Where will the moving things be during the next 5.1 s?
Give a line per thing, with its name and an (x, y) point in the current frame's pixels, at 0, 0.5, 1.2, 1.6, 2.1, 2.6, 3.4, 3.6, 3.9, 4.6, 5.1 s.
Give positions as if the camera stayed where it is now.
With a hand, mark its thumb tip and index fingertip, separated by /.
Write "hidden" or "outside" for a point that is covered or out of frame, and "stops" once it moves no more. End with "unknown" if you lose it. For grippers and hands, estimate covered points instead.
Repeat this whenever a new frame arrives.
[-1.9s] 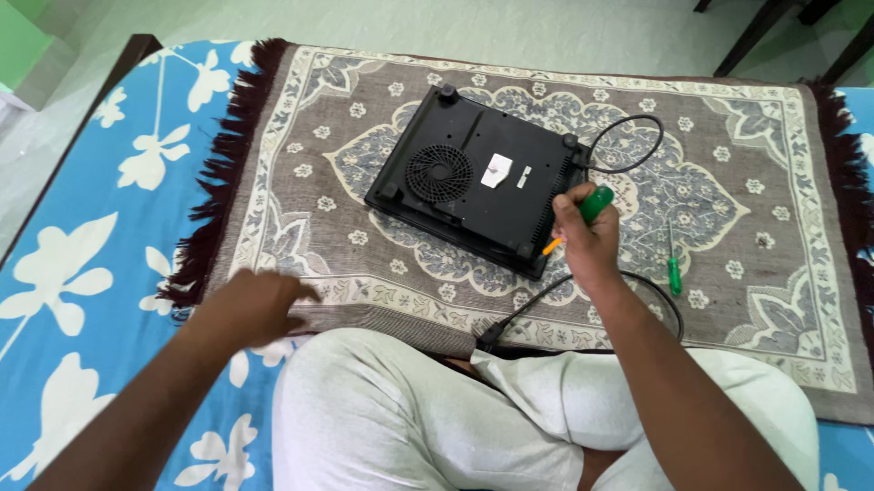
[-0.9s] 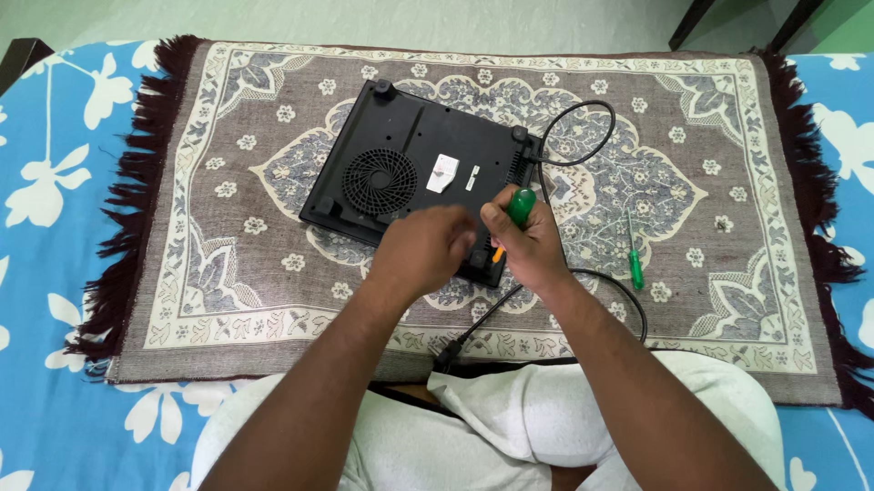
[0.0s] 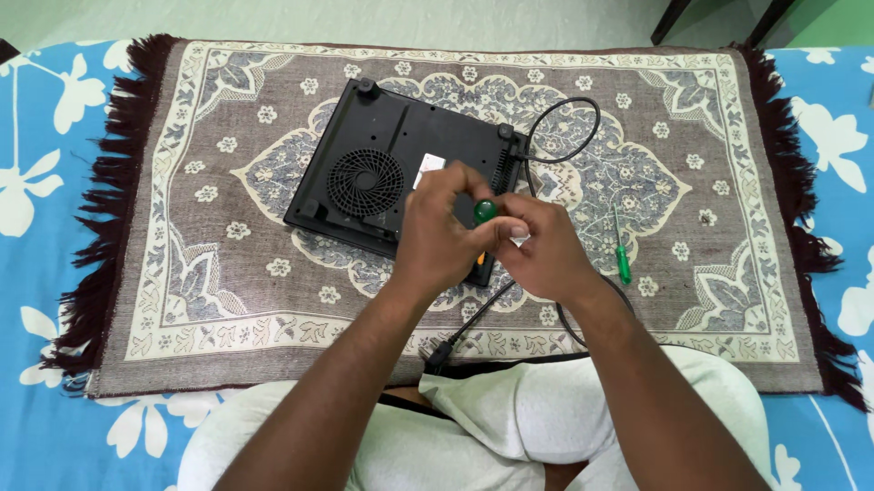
large green screwdriver with yellow shaft: (483, 229) (496, 228) (495, 227) (478, 225) (494, 224) (503, 223) (500, 228) (490, 222) (487, 219) (498, 227) (510, 233)
left hand: (520, 229)/(481, 202) (500, 213)/(517, 177) (521, 236)/(514, 205) (517, 216)/(469, 211) (518, 234)/(505, 216) (513, 228)/(538, 193) (510, 241)/(545, 188) (515, 234)/(520, 202) (525, 224)/(516, 198) (526, 236)/(502, 208) (507, 244)/(529, 216)
right hand: (494, 241)/(488, 220) (488, 238)/(486, 211) (485, 246)/(481, 205) (483, 242)/(485, 220) (487, 255)/(481, 224) (494, 252)/(485, 223) (498, 246)/(489, 244) (486, 262)/(488, 239) (487, 245)/(484, 221) (483, 249)/(492, 225) (486, 255)/(476, 238)

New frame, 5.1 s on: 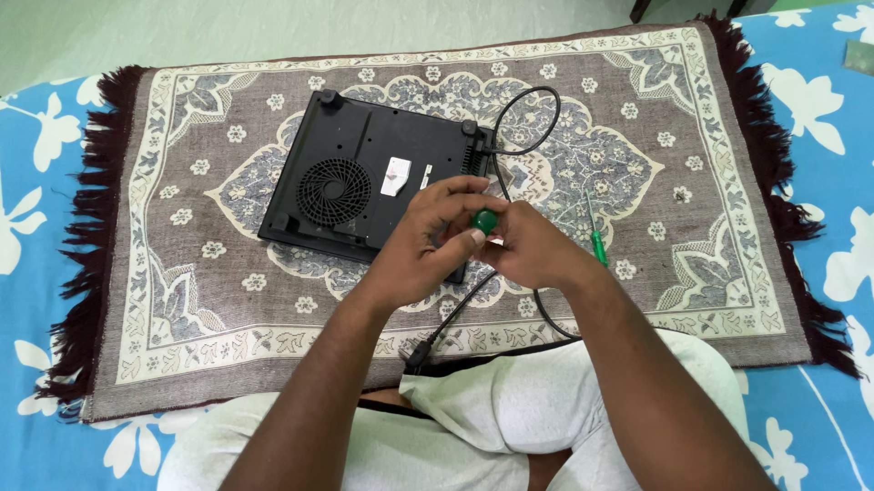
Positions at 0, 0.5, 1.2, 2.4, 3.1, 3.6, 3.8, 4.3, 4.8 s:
large green screwdriver with yellow shaft: (481, 229) (470, 228) (450, 228) (468, 230) (460, 225) (592, 166) (571, 199) (562, 204) (562, 204)
small green screwdriver: (595, 233) (595, 233) (595, 233) (595, 233) (595, 233) (595, 233) (596, 236) (598, 242) (578, 177)
left hand: (476, 241)/(495, 211) (487, 231)/(477, 199) (490, 224)/(445, 207) (513, 235)/(476, 195) (505, 230)/(451, 214) (429, 201)/(412, 184) (440, 241)/(423, 197) (451, 277)/(430, 209) (420, 217)/(418, 212)
right hand: (461, 253)/(450, 237) (466, 236)/(480, 224) (460, 248)/(470, 223) (488, 244)/(463, 236) (462, 250)/(457, 230) (585, 145)/(589, 160) (551, 167)/(563, 186) (575, 207)/(602, 202) (564, 180)/(564, 178)

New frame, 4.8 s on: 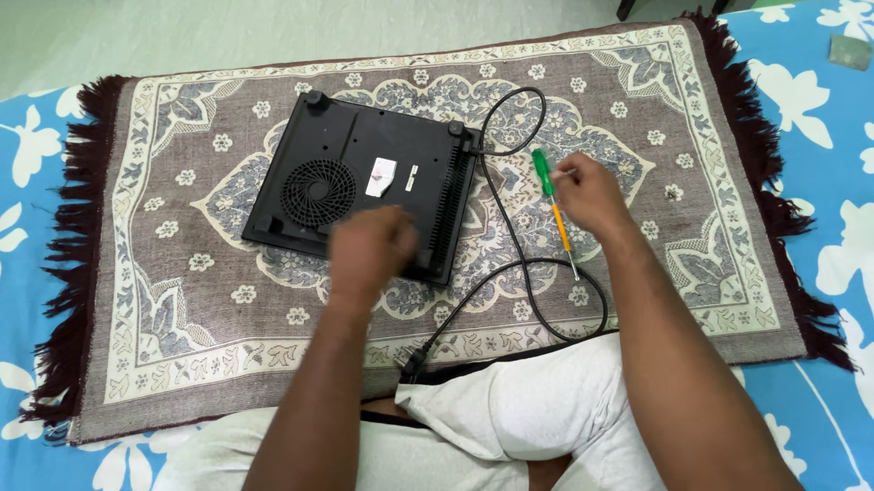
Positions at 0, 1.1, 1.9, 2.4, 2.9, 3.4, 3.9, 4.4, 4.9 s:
small green screwdriver: (569, 177) (484, 236) (466, 231) (470, 230) (481, 228) hidden hidden hidden (477, 266)
left hand: (412, 221)/(410, 216) (420, 232)/(403, 237) (285, 222)/(259, 210) (285, 198)/(300, 200) (293, 211)/(255, 198) (290, 218)/(249, 199) (298, 217)/(260, 197) (301, 217)/(270, 198) (310, 214)/(256, 204)
right hand: (555, 181)/(556, 178) (478, 247)/(491, 241) (454, 245)/(466, 225) (455, 247)/(466, 220) (486, 233)/(481, 229) (497, 264)/(488, 265) (475, 270)/(473, 267) (500, 268)/(495, 268) (477, 263)/(491, 275)

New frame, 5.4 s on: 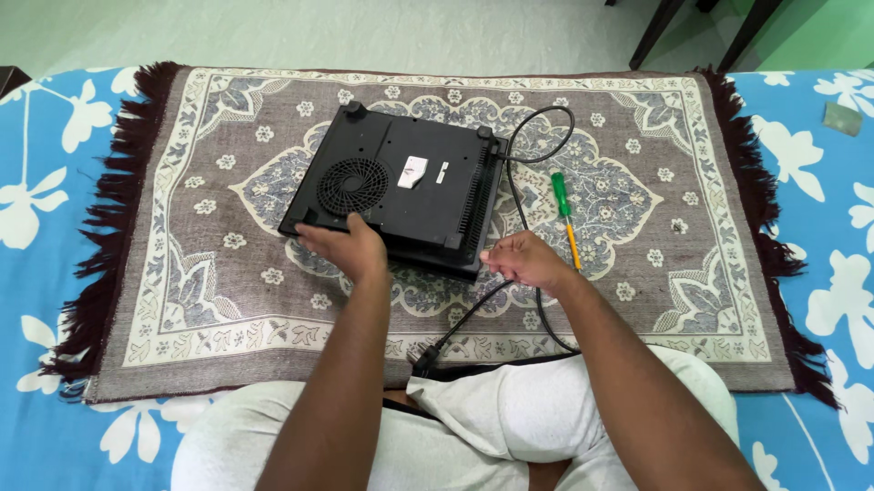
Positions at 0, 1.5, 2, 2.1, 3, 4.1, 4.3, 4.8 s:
black induction cooktop: (396, 184) (397, 176) (396, 182) (393, 180) (333, 207) (337, 209) (338, 210) (379, 218)
small green screwdriver: hidden (513, 289) (517, 297) (516, 297) (498, 317) (478, 232) (481, 232) (505, 282)
left hand: (350, 207)/(286, 224) (382, 217)/(383, 213) (375, 221)/(384, 218) (370, 221)/(376, 216) (261, 216)/(265, 213) (291, 190)/(268, 205) (287, 189)/(267, 210) (312, 177)/(313, 189)
right hand: (481, 256)/(493, 272) (484, 265)/(478, 257) (477, 282)/(482, 270) (472, 281)/(473, 270) (469, 312)/(470, 305) (459, 225)/(461, 236) (463, 235)/(460, 231) (490, 276)/(485, 285)

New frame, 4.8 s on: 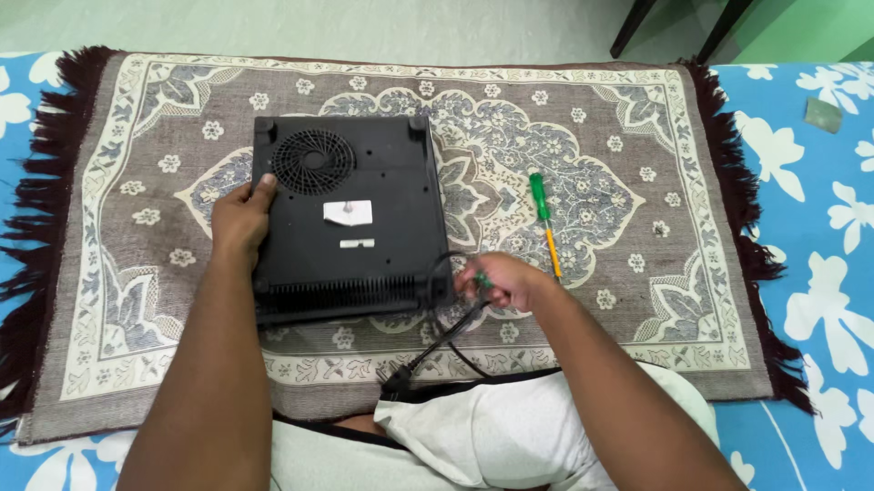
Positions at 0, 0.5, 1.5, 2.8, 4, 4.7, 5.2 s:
small green screwdriver: (482, 282) (485, 275) (483, 239) (470, 240) (456, 240) (472, 241) (481, 242)
left hand: (274, 174)/(276, 186) (272, 176)/(256, 177) (277, 179)/(261, 185) (441, 256)/(407, 179) (455, 254)/(418, 177) stops
right hand: (467, 276)/(461, 286) (486, 285)/(485, 286) (483, 248)/(472, 238) (470, 249)/(467, 247) (479, 233)/(480, 231) (468, 248)/(472, 238) (489, 238)/(485, 243)

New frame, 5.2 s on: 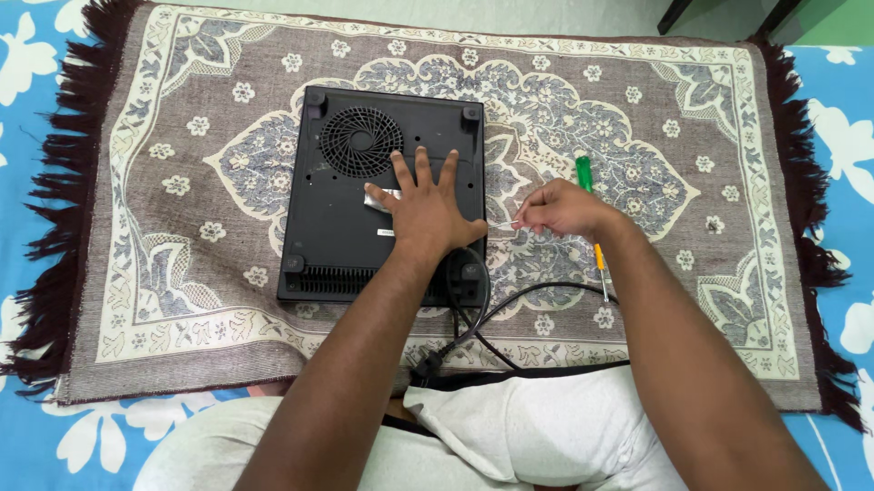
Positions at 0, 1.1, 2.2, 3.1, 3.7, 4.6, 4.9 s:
black induction cooktop: (385, 195) (382, 180) (391, 188) (389, 183) (388, 179) (385, 174) (385, 166)
large green screwdriver with yellow shaft: (591, 215) (591, 215) (655, 175) (646, 206) stops
small green screwdriver: (518, 225) (507, 206) hidden (661, 216) stops
left hand: (483, 235)/(449, 152) (458, 202)/(420, 119) (302, 201)/(289, 189) (317, 251)/(293, 228) (336, 186)/(319, 185) (322, 235)/(289, 226) (318, 188)/(282, 190)
right hand: (520, 221)/(515, 225) (509, 207)/(500, 206) (616, 193)/(656, 166) (460, 265)/(476, 241) (487, 206)/(489, 206) (454, 231)/(464, 230) (464, 225)/(473, 224)

